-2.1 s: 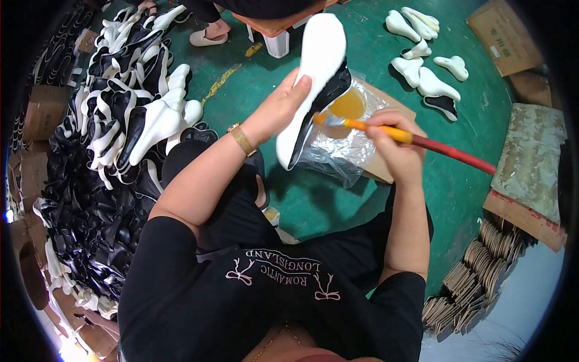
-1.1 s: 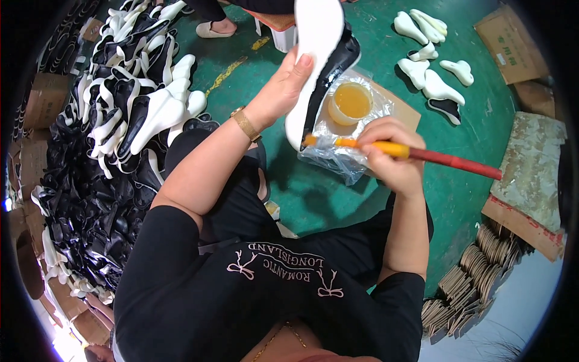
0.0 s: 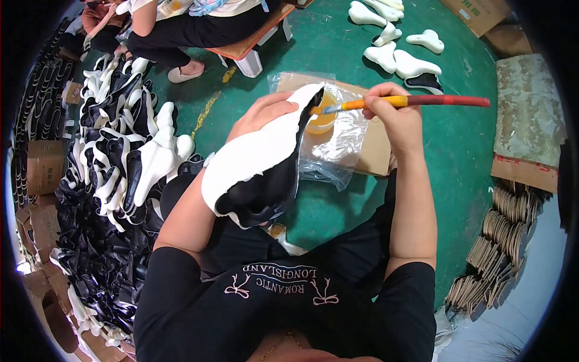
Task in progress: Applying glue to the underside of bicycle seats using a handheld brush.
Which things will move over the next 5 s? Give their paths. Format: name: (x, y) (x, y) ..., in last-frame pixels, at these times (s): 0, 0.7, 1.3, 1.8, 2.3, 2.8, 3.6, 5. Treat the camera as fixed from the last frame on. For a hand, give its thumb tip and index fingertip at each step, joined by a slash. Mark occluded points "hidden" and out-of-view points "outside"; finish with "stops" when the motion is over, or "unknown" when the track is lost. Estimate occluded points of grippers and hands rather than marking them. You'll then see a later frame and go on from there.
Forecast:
red and yellow glue brush: (403, 101) (382, 106) (386, 133) (356, 152) (387, 135) (381, 107) (353, 124) (427, 97)
white foam bicycle seat with black base: (262, 163) (264, 136) (268, 142) (250, 120) (245, 116) (243, 77) (277, 106) hidden
left hand: (287, 134)/(296, 106) (267, 109)/(275, 96) (286, 112)/(292, 88) (254, 84)/(257, 64) (237, 90)/(239, 70) (209, 109)/(204, 81) (244, 117)/(248, 89) (183, 185)/(176, 180)
right hand: (371, 94)/(371, 94) (351, 104)/(353, 100) (358, 136)/(359, 132) (333, 164)/(332, 157) (361, 128)/(363, 123) (353, 106)/(356, 102) (336, 117)/(335, 106) (427, 92)/(426, 88)

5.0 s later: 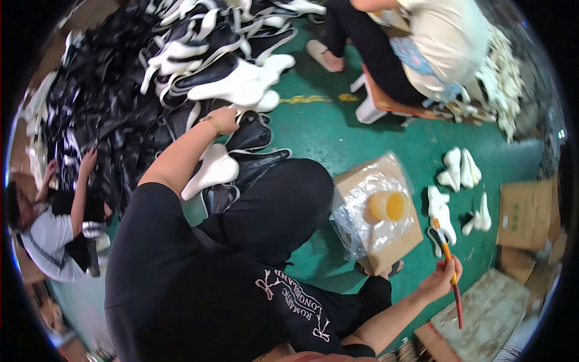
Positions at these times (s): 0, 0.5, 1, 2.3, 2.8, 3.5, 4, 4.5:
red and yellow glue brush: (449, 262) (449, 234) (452, 250) (419, 242) (434, 259) (432, 259) (436, 251) (417, 259)
white foam bicycle seat with black base: (206, 74) (206, 74) (206, 78) (359, 211) (365, 209) (381, 198) (389, 188) (394, 188)
left hand: (239, 128)/(235, 117) (216, 175)/(196, 150) (208, 100)/(213, 86) (370, 206)/(366, 206) (372, 205)/(366, 207) (360, 220)/(383, 184) (366, 212)/(393, 168) (385, 211)/(397, 167)
right hand: (452, 261)/(453, 258) (452, 232)/(451, 228) (455, 246)/(455, 242) (407, 226)/(409, 224) (423, 241)/(426, 239) (417, 245)/(417, 244) (423, 234)/(425, 232) (405, 240)/(408, 238)

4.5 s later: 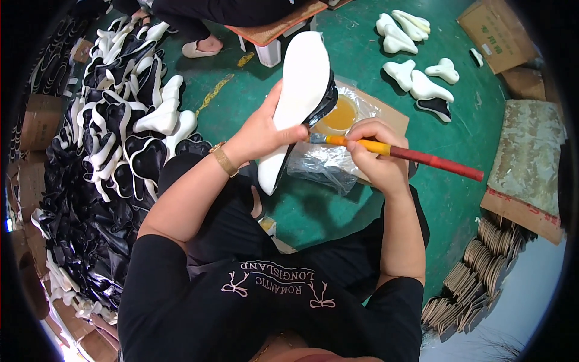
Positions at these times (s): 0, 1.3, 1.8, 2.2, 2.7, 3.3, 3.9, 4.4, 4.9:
red and yellow glue brush: (391, 150) (406, 120) (420, 124) (409, 133) (416, 125) (414, 120) (408, 144) (387, 169) (396, 156)
white foam bicycle seat with black base: (300, 101) (295, 99) (229, 86) (243, 106) (273, 160) (282, 141) (285, 140) (279, 116) (269, 105)
left hand: (308, 130)/(293, 79) (297, 110)/(281, 64) (276, 120)/(282, 116) (241, 93)/(273, 95) (295, 144)/(314, 119) (301, 123)/(315, 99) (304, 120)/(318, 95) (289, 93)/(293, 63) (273, 73)/(277, 53)
right hand: (358, 140)/(360, 136) (387, 117)/(389, 115) (399, 112)/(400, 109) (381, 120)/(383, 115) (389, 114)/(387, 116) (385, 112)/(385, 111) (377, 142)/(377, 137) (349, 175)/(351, 169) (364, 154)/(366, 149)

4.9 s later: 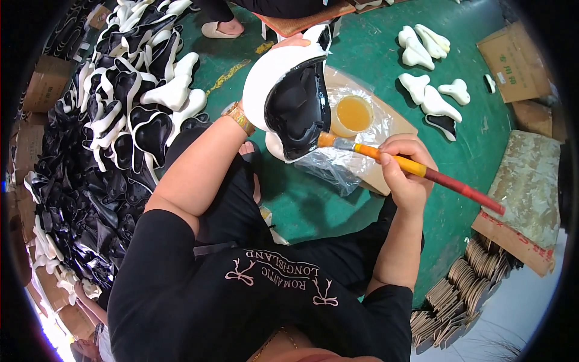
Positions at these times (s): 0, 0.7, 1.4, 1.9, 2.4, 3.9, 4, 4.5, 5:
red and yellow glue brush: (410, 166) (409, 138) (429, 147) (410, 149) (402, 158) (454, 133) (455, 136) (408, 139) (428, 139)
white foam bicycle seat with black base: (289, 95) (298, 60) (309, 97) (310, 95) (323, 94) hidden hidden hidden (208, 38)
white foam bicycle seat with black base: hidden hidden hidden hidden hidden (197, 188) (190, 185) (223, 66) (301, 135)
left hand: (300, 64)/(307, 47) (262, 81)/(264, 45) (287, 103)/(297, 74) (288, 100)/(297, 71) (299, 104)/(309, 72) (200, 208)/(172, 194) (190, 202)/(170, 189) (178, 72)/(228, 86) (308, 124)/(317, 134)
right hand: (380, 159)/(384, 154) (381, 127)/(384, 125) (398, 132)/(403, 129) (390, 137)/(395, 132) (382, 144)/(387, 136) (456, 128)/(453, 122) (450, 129)/(448, 122) (385, 128)/(388, 124) (410, 125)/(412, 121)

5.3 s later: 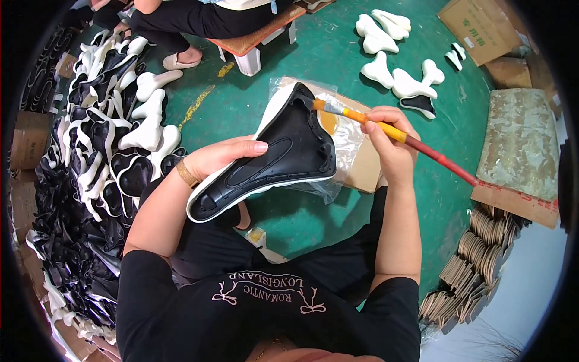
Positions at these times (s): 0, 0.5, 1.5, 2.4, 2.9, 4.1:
red and yellow glue brush: (396, 134) (402, 139) (404, 131) (359, 183) (400, 138) (406, 131)
white foam bicycle seat with black base: (273, 152) (275, 131) (284, 111) (288, 94) (239, 59) (254, 170)
left hand: (265, 144)/(279, 150) (269, 160)/(275, 123) (280, 157)/(278, 103) (277, 87)/(287, 81) (263, 121)/(257, 87) (283, 141)/(295, 113)
right hand: (369, 126)/(371, 122) (370, 136)/(370, 133) (371, 123)/(371, 119) (315, 184)/(315, 177) (367, 129)/(369, 124) (374, 118)/(374, 119)

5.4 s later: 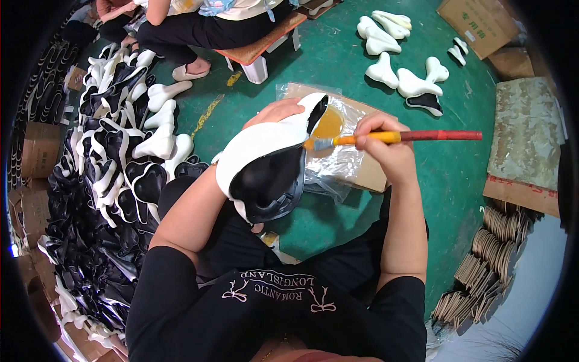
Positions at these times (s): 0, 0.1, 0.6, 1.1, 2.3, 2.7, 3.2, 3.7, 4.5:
red and yellow glue brush: (394, 138) (394, 138) (400, 137) (382, 120) (344, 158) (392, 145) (398, 135) (400, 130) (408, 141)
white foam bicycle seat with black base: (269, 161) (270, 159) (266, 140) (268, 126) (256, 118) (251, 112) (221, 75) (254, 115) (275, 110)
left hand: (293, 138)/(302, 111) (291, 134)/(300, 109) (285, 115)/(292, 91) (280, 110)/(287, 90) (247, 78)/(255, 63) (237, 80)/(252, 66) (233, 99)/(228, 79) (226, 122)/(233, 96) (244, 121)/(250, 93)
right hand: (362, 137)/(364, 133) (360, 140)/(362, 137) (362, 142)/(363, 138) (355, 119)/(357, 117) (337, 158)/(337, 152) (372, 140)/(377, 134) (366, 128)/(368, 122) (371, 122)/(374, 116) (371, 129)/(373, 124)

